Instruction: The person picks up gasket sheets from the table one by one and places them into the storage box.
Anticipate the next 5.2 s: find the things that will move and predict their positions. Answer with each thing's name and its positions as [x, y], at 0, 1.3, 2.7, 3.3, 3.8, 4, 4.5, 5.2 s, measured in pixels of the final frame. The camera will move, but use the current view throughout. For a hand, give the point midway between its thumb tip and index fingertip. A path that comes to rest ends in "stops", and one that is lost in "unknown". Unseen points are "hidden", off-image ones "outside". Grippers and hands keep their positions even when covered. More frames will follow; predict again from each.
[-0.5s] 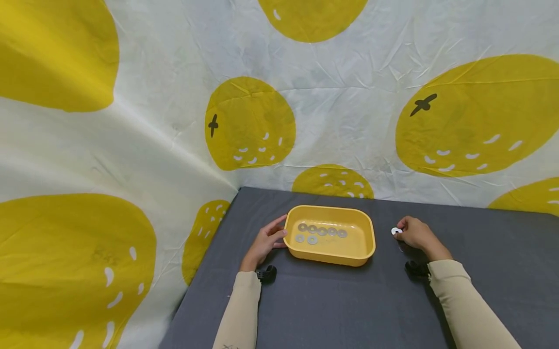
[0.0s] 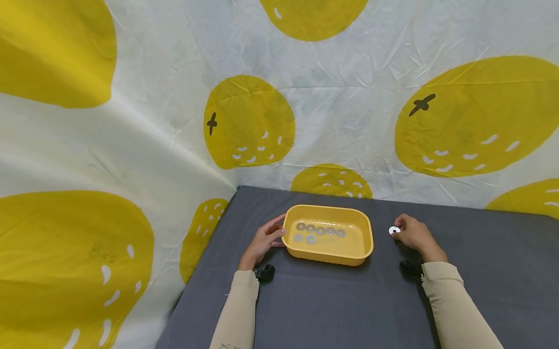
round silver metal washer: [395, 231] [386, 214] [342, 216] [328, 224] [324, 230] [324, 232] [325, 238] [325, 241]
right hand: [403, 233] [393, 213] [349, 217] [334, 224] [331, 230] [330, 232] [330, 236] [334, 239]

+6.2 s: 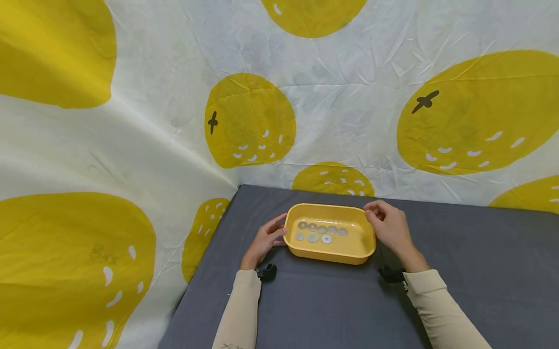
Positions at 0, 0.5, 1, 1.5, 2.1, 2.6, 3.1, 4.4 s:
round silver metal washer: [405, 247] [405, 247] [405, 246] [405, 245] [405, 238] [405, 233] [390, 223] [344, 233]
right hand: [371, 212] [406, 239] [412, 247] [412, 247] [406, 250] [408, 234] [394, 224] [350, 235]

